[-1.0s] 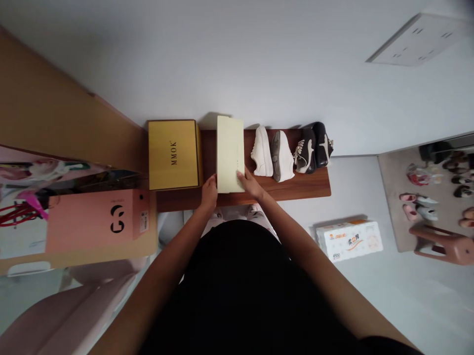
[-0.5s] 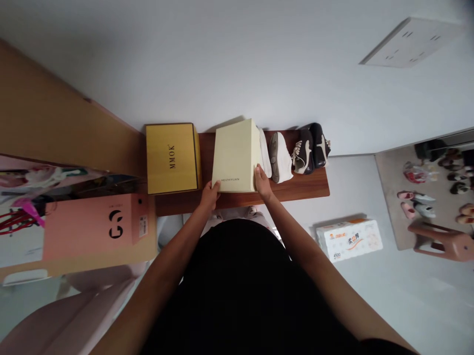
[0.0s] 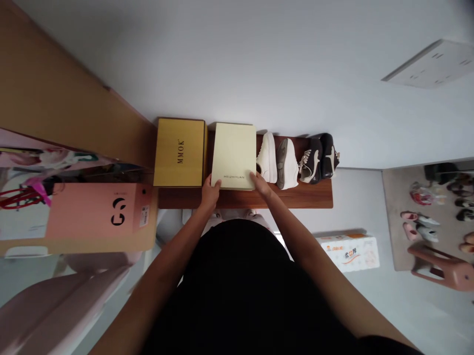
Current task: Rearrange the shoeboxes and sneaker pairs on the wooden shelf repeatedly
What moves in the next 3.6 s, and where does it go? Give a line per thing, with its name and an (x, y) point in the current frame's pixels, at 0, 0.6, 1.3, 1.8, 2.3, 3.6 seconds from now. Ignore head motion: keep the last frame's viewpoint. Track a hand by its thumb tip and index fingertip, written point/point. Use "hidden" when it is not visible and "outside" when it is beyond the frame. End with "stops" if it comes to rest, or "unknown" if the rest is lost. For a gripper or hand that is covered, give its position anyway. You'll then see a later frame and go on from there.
white sneaker: (287, 164) (287, 164) (290, 162) (286, 162) (290, 158) (286, 154)
left hand: (220, 180)/(214, 173) (219, 181)/(213, 172) (246, 184)/(239, 172) (274, 183)/(268, 174) (276, 180)/(275, 172) (291, 174)/(291, 170)
right hand: (249, 171)/(247, 171) (247, 172)/(246, 171) (285, 179)/(284, 177) (283, 186)/(287, 183) (284, 181)/(287, 179) (313, 174)/(311, 169)

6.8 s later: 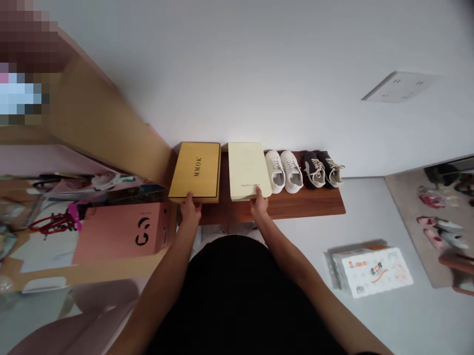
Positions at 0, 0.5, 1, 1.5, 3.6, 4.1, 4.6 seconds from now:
yellow MMOK shoebox: (196, 172) (198, 178) (207, 173) (206, 173) (218, 168) stops
black sneaker with cream laces: (313, 170) (313, 170) (313, 170) (313, 170) (325, 163) (323, 161) (329, 163)
black sneaker with cream laces: (330, 169) (330, 169) (330, 169) (330, 169) (339, 164) (342, 160) (336, 162)
left hand: (189, 190)/(188, 190) (205, 212)/(210, 211) (210, 209)/(217, 206) (212, 214)/(214, 205) (310, 182)/(310, 175) (316, 173)/(316, 174) (322, 182)/(316, 180)
right hand: (259, 184)/(260, 187) (241, 207)/(237, 206) (241, 205)/(238, 204) (245, 208)/(240, 205) (327, 186)/(328, 182) (342, 172)/(342, 174) (337, 188)/(337, 190)

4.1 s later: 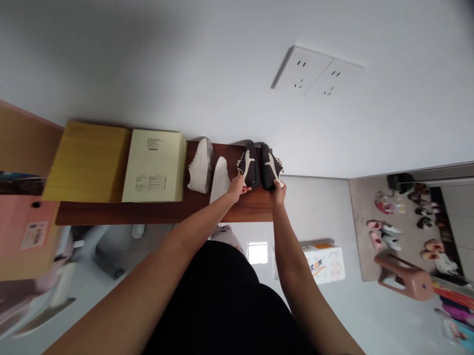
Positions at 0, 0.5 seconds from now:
left hand: (246, 177)/(247, 179) (241, 191)/(240, 187)
right hand: (274, 180)/(276, 182) (267, 197)/(268, 198)

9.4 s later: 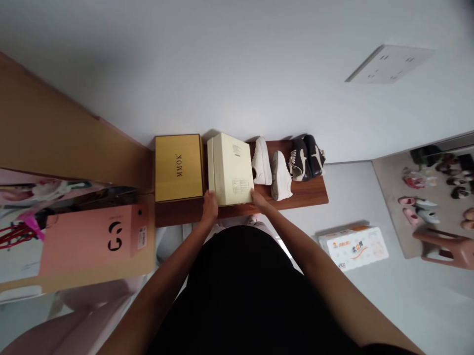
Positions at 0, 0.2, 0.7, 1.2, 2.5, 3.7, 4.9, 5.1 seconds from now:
white sneaker: (281, 176) (281, 176) (281, 176) (281, 176) (281, 176) (279, 174) (276, 157) (274, 158)
left hand: (211, 191)/(213, 190) (212, 194)/(215, 193) (216, 198)/(218, 191) (224, 195)/(226, 196) (221, 198)/(216, 191) (270, 186)/(253, 171) (272, 173)/(268, 173) (272, 172)/(268, 173)
right hand: (251, 188)/(246, 191) (245, 186)/(245, 186) (234, 186)/(238, 178) (248, 186)/(245, 178) (241, 185)/(242, 181) (278, 199)/(281, 193) (274, 180)/(272, 177) (273, 181)/(270, 178)

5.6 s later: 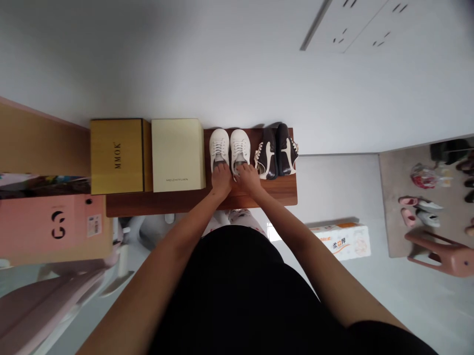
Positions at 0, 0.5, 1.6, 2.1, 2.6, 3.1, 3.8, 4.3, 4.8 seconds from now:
yellow MMOK shoebox: (119, 156) (119, 156) (119, 156) (119, 156) (119, 156) (123, 158) (128, 160) (131, 164) (127, 162)
cream shoebox: (178, 155) (178, 155) (178, 155) (178, 155) (178, 155) (172, 163) (185, 158) (188, 164) (187, 158)
right hand: (239, 175)/(239, 172) (280, 173)/(285, 171) (278, 170)/(280, 168) (279, 174)/(281, 169) (200, 201)/(207, 202) (181, 186)/(195, 182) (176, 199)/(174, 196) (180, 204)/(177, 201) (179, 200)/(176, 199)

